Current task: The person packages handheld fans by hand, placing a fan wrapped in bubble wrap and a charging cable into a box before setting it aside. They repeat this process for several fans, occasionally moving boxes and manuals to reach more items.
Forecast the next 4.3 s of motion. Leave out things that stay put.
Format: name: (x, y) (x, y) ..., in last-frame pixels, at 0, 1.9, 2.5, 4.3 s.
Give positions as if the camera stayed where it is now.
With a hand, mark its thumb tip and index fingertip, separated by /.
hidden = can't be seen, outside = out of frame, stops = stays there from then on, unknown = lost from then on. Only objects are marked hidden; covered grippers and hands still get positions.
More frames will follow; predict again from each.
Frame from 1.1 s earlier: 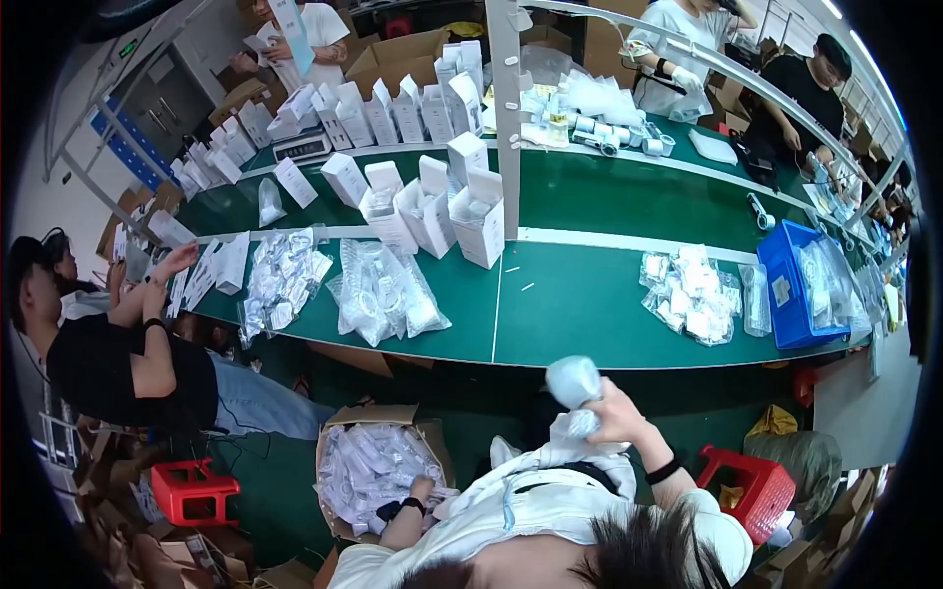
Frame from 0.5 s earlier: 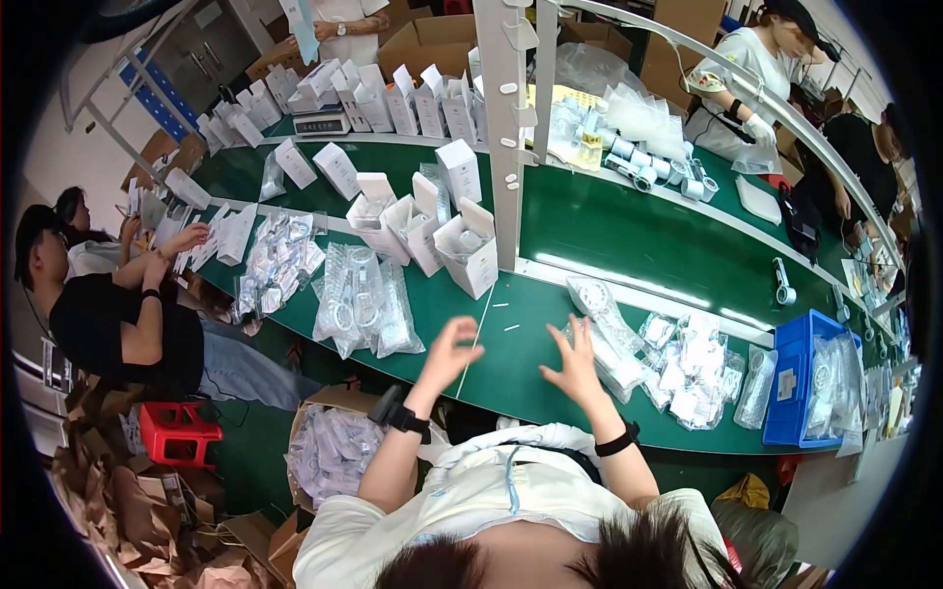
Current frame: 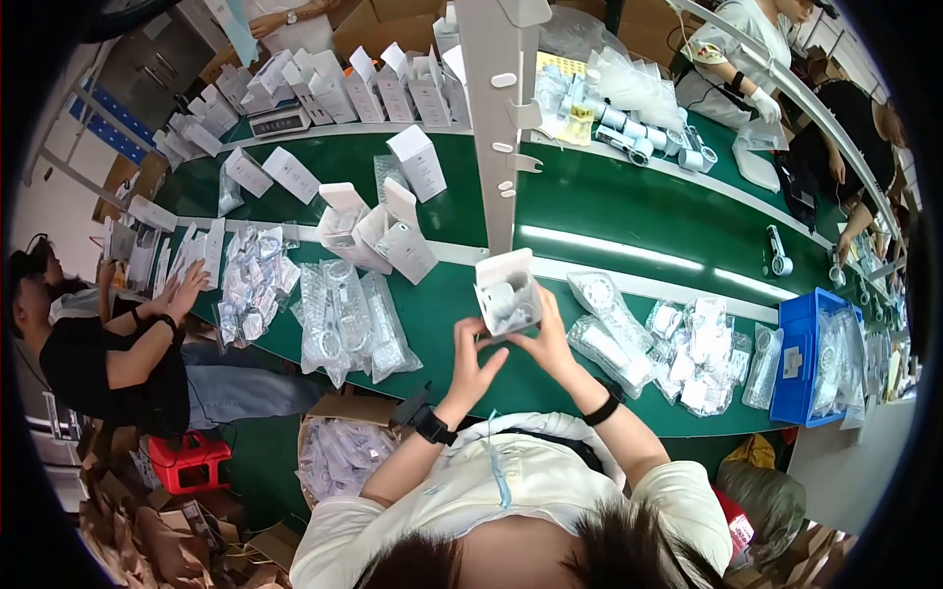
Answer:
white product box: (508, 296) (556, 335) (544, 335) (437, 280)
left hand: (506, 350)/(484, 322) (532, 366)/(540, 322) (529, 361)/(513, 327) (494, 379)/(483, 361)
right hand: (510, 339)/(530, 281) (544, 359)/(541, 316) (536, 354)/(561, 285) (537, 370)/(525, 361)

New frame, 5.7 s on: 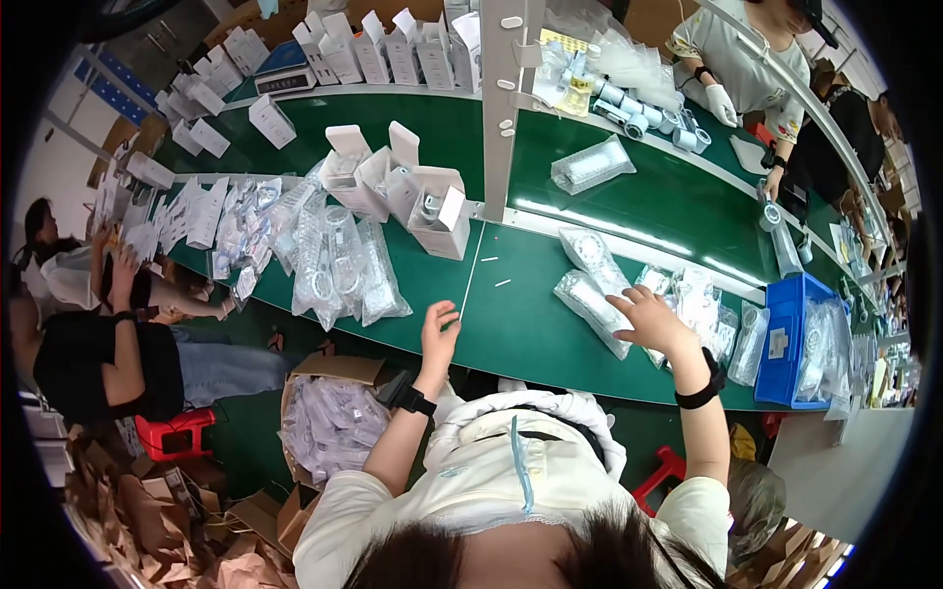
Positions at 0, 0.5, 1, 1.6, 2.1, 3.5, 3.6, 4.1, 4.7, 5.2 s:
bunch of bubble-wrapped fans: (342, 268) (342, 273) (340, 265) (379, 297) (441, 324) (647, 307) stops
bubble-wrapped fan: hidden (772, 245) (772, 245) (772, 245) (772, 245) (630, 227) (631, 223) (656, 215) (607, 321) (554, 297)
bubble-wrapped fan: hidden hidden (307, 196) (307, 196) (307, 196) (307, 196) (307, 196) (307, 196) (334, 188) (331, 253)
bubble-wrapped fan: hidden hidden hidden (309, 229) (309, 229) (309, 229) (309, 229) (309, 229) (309, 229) (342, 272)
left hand: (461, 327)/(452, 307) (329, 290)/(287, 298) (333, 266)/(315, 263) (365, 312)/(363, 303) (406, 339)/(399, 324) (509, 377)/(504, 365) (486, 391)/(481, 382) (474, 365)/(470, 355) (356, 216)/(331, 176) (359, 260)/(342, 251)
right hand: (621, 338)/(609, 296) (596, 319)/(604, 279) (381, 279)/(416, 253) (411, 327)/(428, 290) (450, 350)/(462, 310) (649, 235)/(642, 197) (645, 235)/(630, 198) (671, 204)/(670, 195) (634, 317)/(639, 309) (392, 311)/(416, 282)

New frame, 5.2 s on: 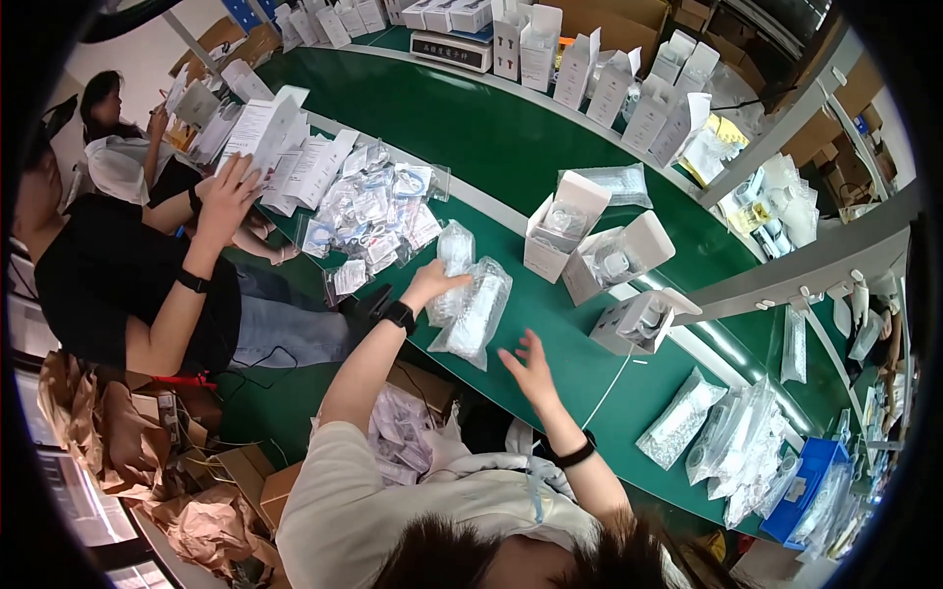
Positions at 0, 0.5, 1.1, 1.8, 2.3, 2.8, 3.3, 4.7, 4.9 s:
bubble-wrapped fan: (449, 272) (524, 403) (629, 379) (629, 379) (629, 379) (611, 365) (681, 381) (562, 375) (570, 368)
bubble-wrapped fan: (476, 312) (569, 405) (669, 401) (682, 387) stops
white product box: hidden hidden hidden (475, 312) (474, 364) (575, 355) (596, 345) (568, 372) (561, 356)
left hand: (468, 282)/(446, 263) (529, 403)/(530, 391) (556, 424)/(559, 410) (479, 340)/(476, 306) (473, 367)/(453, 321) (549, 383)/(555, 338) (574, 376)/(557, 346) (557, 364)/(550, 312) (546, 387)/(536, 347)
right hand: (499, 355)/(527, 329) (559, 412)/(584, 381) (638, 413)/(656, 394) (487, 317)/(512, 311) (488, 393)/(508, 351) (609, 381)/(591, 370) (664, 383)/(697, 350) (564, 392)/(592, 345) (656, 371)/(661, 359)

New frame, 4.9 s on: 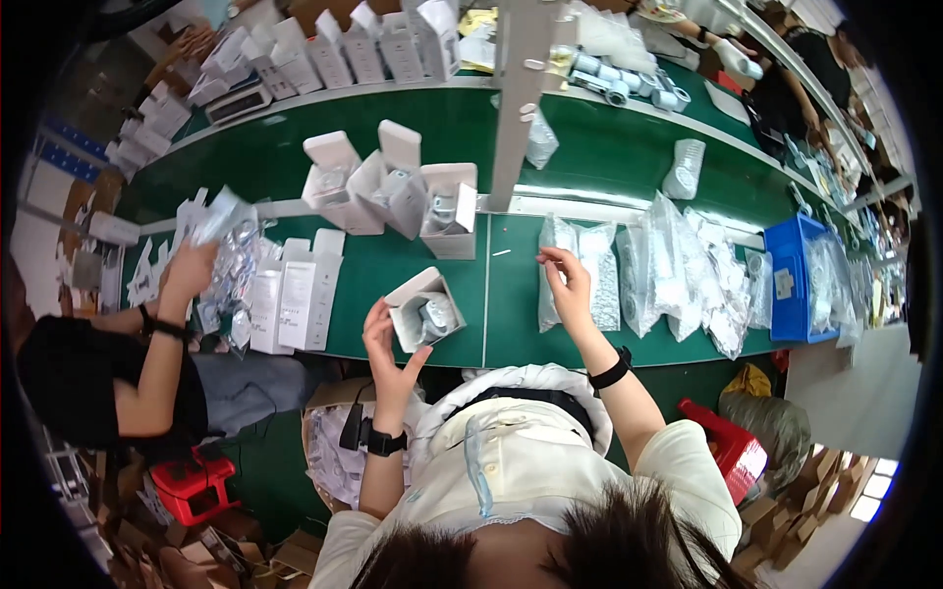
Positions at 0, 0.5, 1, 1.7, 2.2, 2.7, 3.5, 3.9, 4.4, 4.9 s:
bubble-wrapped fan: (430, 317) (410, 311) (457, 298) (498, 290) (527, 284) hidden hidden hidden hidden hidden
white product box: (424, 311) (392, 320) (438, 307) (484, 294) (532, 291) (574, 115) (470, 99) stops
white product box: (306, 296) (306, 296) (306, 296) (306, 296) (306, 296) (332, 320) (411, 364) (499, 291) (500, 276) (487, 274)
bubble-wrapped fan: (682, 169) (682, 169) (682, 169) (682, 169) (682, 169) (682, 169) (582, 111) (646, 227) (585, 210) (468, 285)
bagged charging cable: hidden hidden (703, 250) (479, 317) (537, 318) hidden hidden hidden hidden hidden
left hand: (428, 345)/(395, 317) (390, 323)/(385, 319) (438, 314)/(428, 314) (470, 295)/(465, 289) (501, 305)/(494, 297) (352, 316)/(319, 296) (406, 359)/(381, 332) (486, 346)/(483, 292) (507, 299)/(471, 273) (468, 319)/(429, 297)
right hand: (545, 265)/(542, 250) (702, 274)/(711, 266) (698, 247)/(705, 242) (494, 321)/(482, 312) (539, 326)/(539, 259) (552, 133)/(581, 107) (591, 139)/(596, 128) (661, 205)/(644, 185) (526, 220)/(589, 203) (691, 239)/(703, 224)

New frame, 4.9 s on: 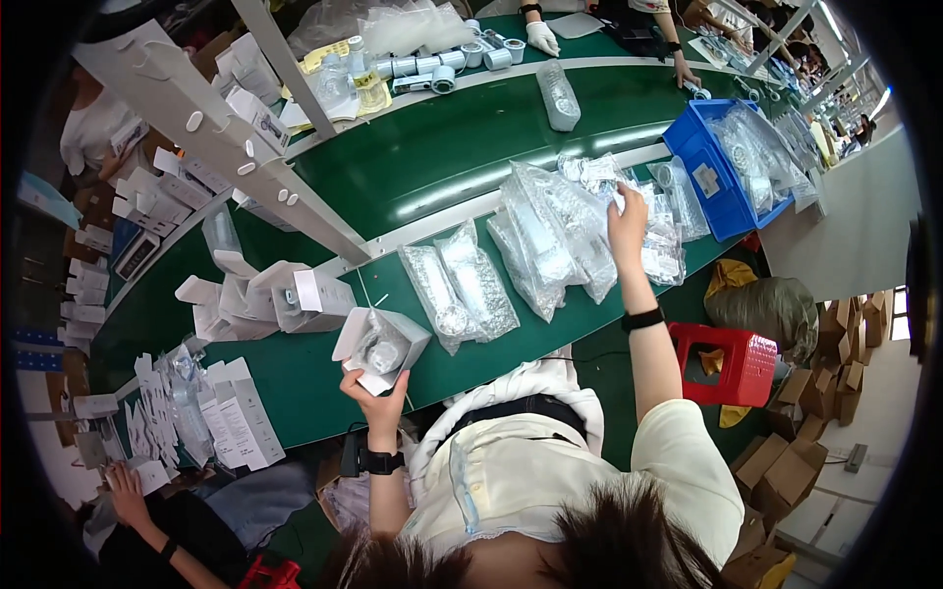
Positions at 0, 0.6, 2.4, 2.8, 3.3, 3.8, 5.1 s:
bubble-wrapped fan: (435, 296) (435, 296) (464, 309) (467, 281) (385, 313) (437, 341) (379, 360)
white product box: (380, 349) (380, 373) (304, 203) stops
white product box: (248, 421) (248, 421) (371, 412) (391, 361) (391, 348) (405, 358) (374, 360)
bubble-wrapped fan: (557, 96) (557, 96) (557, 96) (557, 96) (557, 96) (557, 96) (391, 227)
left hand: (406, 372)/(359, 368) (393, 369)/(378, 357) (366, 407)/(339, 395) (428, 380)/(381, 361) (420, 346)/(366, 344) (424, 368)/(376, 328) (398, 388)/(357, 368)
right hand: (613, 201)/(621, 181) (632, 196)/(635, 191) (445, 294)/(434, 249) (464, 251)/(464, 195) (409, 323)/(405, 279) (461, 344)/(448, 313) (400, 296)/(383, 268)

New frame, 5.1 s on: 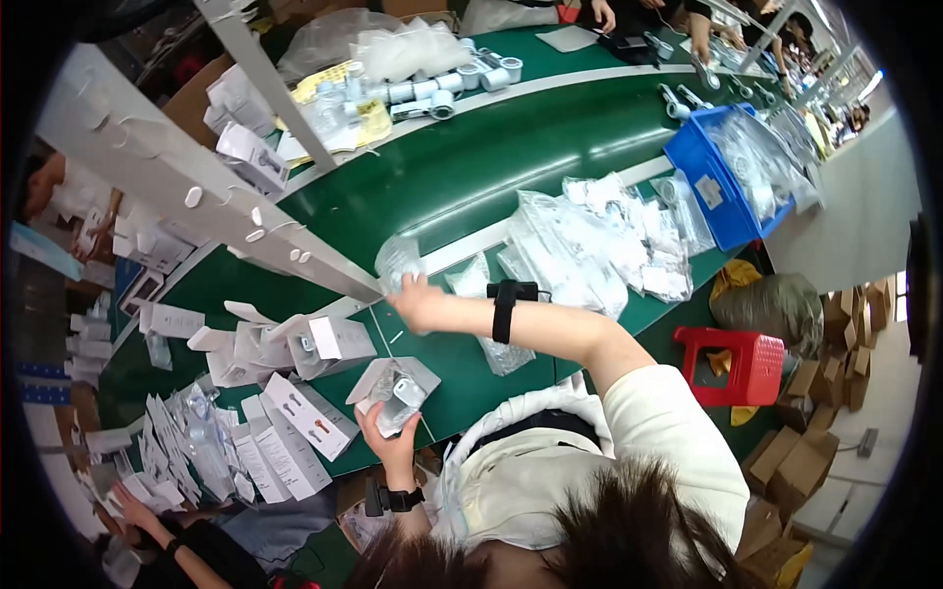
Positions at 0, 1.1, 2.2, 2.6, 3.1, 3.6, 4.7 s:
bubble-wrapped fan: (399, 395) (403, 393) (420, 377) hidden hidden hidden hidden
white product box: (393, 395) (393, 410) (395, 416) (373, 254) (302, 238) stops
white product box: (309, 415) (309, 415) (333, 412) (377, 438) (370, 448) (412, 409) (401, 378)
bubble-wrapped fan: (399, 267) (409, 351) (409, 351) (409, 351) (409, 351) (438, 351) (406, 378)
bagged charging cable: hidden (556, 239) (440, 390) (465, 173) hidden hidden hidden
left hand: (419, 418)/(377, 403) (391, 407)/(382, 404) (350, 421)/(315, 426) (394, 450)/(343, 441) (393, 442)/(348, 424) (438, 432)/(389, 414) (427, 396)/(379, 397)
right hand: (412, 328)/(393, 301) (575, 236)/(573, 214) (450, 405)/(418, 352) (439, 225)/(452, 175) (422, 284)/(423, 237) (453, 275)/(448, 254) (556, 182)/(563, 157)

